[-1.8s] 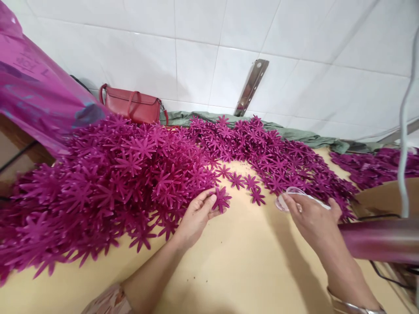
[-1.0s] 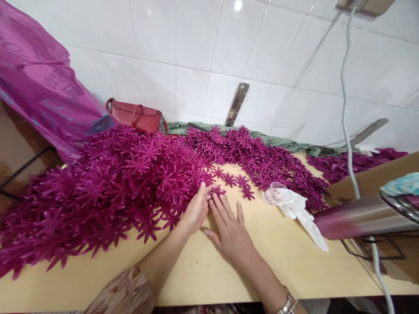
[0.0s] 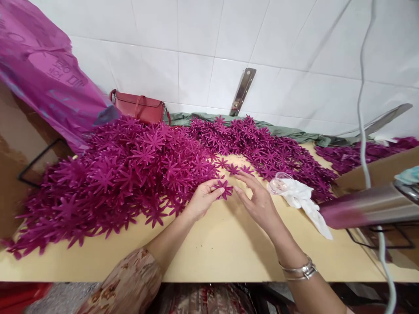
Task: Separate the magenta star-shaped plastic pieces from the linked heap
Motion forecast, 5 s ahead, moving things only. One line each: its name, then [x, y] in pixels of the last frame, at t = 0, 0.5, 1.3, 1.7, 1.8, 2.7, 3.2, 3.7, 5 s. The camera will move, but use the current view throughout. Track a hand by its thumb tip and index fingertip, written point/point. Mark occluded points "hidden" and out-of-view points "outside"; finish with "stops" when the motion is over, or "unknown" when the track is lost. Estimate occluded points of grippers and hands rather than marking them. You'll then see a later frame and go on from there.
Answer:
stack of magenta plastic stars: [225, 189] [223, 181] [226, 179] [226, 181] [228, 182] [230, 184] [230, 182] [221, 185] [215, 190]
left hand: [228, 187]/[227, 182] [223, 182]/[217, 177] [224, 183]/[221, 177] [225, 182]/[222, 173] [225, 182]/[223, 179] [226, 184]/[220, 179] [222, 188]/[224, 182] [213, 193]/[213, 186] [209, 187]/[212, 191]
right hand: [236, 186]/[234, 175] [220, 189]/[218, 170] [226, 181]/[223, 179] [227, 181]/[224, 184] [226, 183]/[224, 183] [224, 184]/[220, 177] [234, 176]/[231, 186] [218, 183]/[216, 183] [208, 198]/[204, 184]

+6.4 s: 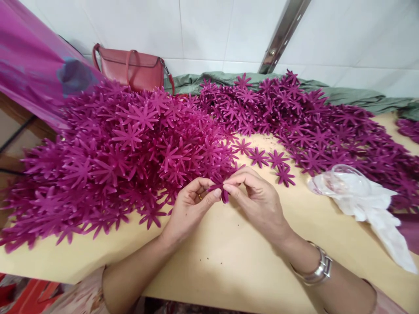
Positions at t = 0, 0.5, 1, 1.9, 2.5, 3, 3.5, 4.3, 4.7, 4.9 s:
magenta plastic star: hidden hidden hidden [241, 173] [254, 161] [257, 160] [235, 192] stops
left hand: [221, 190]/[218, 190] [214, 186]/[210, 194] [219, 188]/[218, 190] [209, 181]/[208, 187] [208, 180]/[209, 186] [209, 181]/[210, 186] [205, 181]/[206, 186] [221, 189]/[217, 190] stops
right hand: [225, 184]/[226, 189] [228, 181]/[229, 191] [227, 184]/[225, 190] [244, 167]/[243, 174] [247, 162]/[252, 161] [252, 160]/[253, 164] [264, 161]/[246, 159] [228, 184]/[228, 190] stops

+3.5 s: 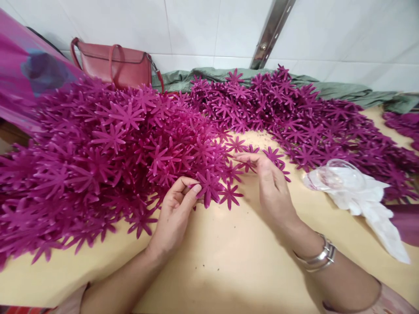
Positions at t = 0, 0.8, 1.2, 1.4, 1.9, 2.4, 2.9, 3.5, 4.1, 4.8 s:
stack of magenta plastic stars: [209, 187] [219, 194] [219, 195] [219, 195] [219, 192] [208, 182] stops
left hand: [197, 184]/[198, 189] [214, 192]/[210, 193] [215, 192]/[211, 192] [214, 191]/[211, 191] [214, 192]/[211, 191] [199, 183]/[198, 185] [207, 186]/[202, 182] [205, 182]/[206, 188] [202, 183]/[203, 186] [201, 182]/[203, 186]
right hand: [258, 159]/[239, 159] [221, 186]/[222, 193] [221, 187]/[221, 196] [221, 185]/[223, 196] [218, 186]/[219, 190] [235, 167]/[236, 174] [232, 174]/[241, 181] [227, 179]/[232, 184] [246, 157]/[248, 155] [233, 175]/[228, 167]

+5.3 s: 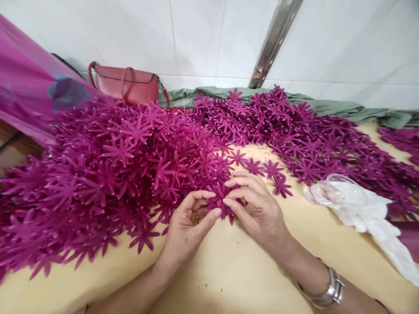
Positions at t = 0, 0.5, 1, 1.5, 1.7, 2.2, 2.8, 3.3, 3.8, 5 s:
stack of magenta plastic stars: [221, 200] [222, 198] [220, 198] [214, 195] [218, 199] [219, 202] [216, 202] [217, 200] [217, 200] [209, 199]
left hand: [221, 208]/[215, 197] [219, 207]/[213, 195] [218, 204]/[216, 204] [211, 197]/[210, 197] [220, 203]/[215, 197] [212, 199]/[212, 202] [211, 200]/[208, 195] [209, 197]/[201, 182] [215, 202]/[205, 184] [206, 199]/[195, 199]
right hand: [227, 197]/[227, 202] [227, 193]/[227, 198] [231, 188]/[232, 197] [248, 175]/[249, 182] [225, 194]/[225, 200] [234, 187]/[233, 193] [227, 197]/[231, 190] [235, 185]/[227, 186] [227, 192]/[227, 188] [231, 210]/[220, 212]

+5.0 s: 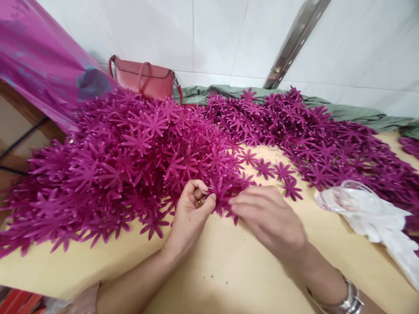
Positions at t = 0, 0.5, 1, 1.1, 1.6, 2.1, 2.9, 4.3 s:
stack of magenta plastic stars: [220, 194] [225, 197] [227, 197] [227, 197] [225, 196] [232, 200] stops
left hand: [217, 194]/[206, 193] [220, 192]/[209, 189] [223, 194]/[213, 190] [221, 193]/[212, 190] [221, 191]/[214, 191] [227, 194]/[219, 194] [226, 198]/[216, 192] [231, 201]/[220, 193]
right hand: [243, 206]/[233, 206] [248, 190]/[244, 180] [253, 182]/[251, 185] [261, 177]/[256, 177] [250, 194]/[245, 176] [231, 202]/[235, 198] [254, 182]/[252, 178] [235, 196]/[233, 199]

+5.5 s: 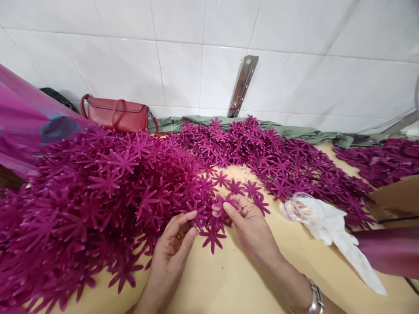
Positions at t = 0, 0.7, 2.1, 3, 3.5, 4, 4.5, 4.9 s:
stack of magenta plastic stars: [198, 215] [197, 224] [195, 226] [201, 229] [200, 222] [198, 222] [200, 223] [194, 219]
left hand: [195, 227]/[196, 213] [196, 227]/[195, 228] [193, 230]/[185, 220] [194, 232]/[187, 217] [193, 231]/[186, 220] [197, 232]/[187, 220] [194, 223]/[190, 219] [187, 222]/[184, 213]
right hand: [223, 201]/[220, 203] [254, 183]/[252, 194] [203, 234]/[199, 223] [218, 184]/[212, 172] [191, 223]/[193, 214] [201, 225]/[199, 225] [220, 211]/[215, 216] [242, 192]/[232, 196]

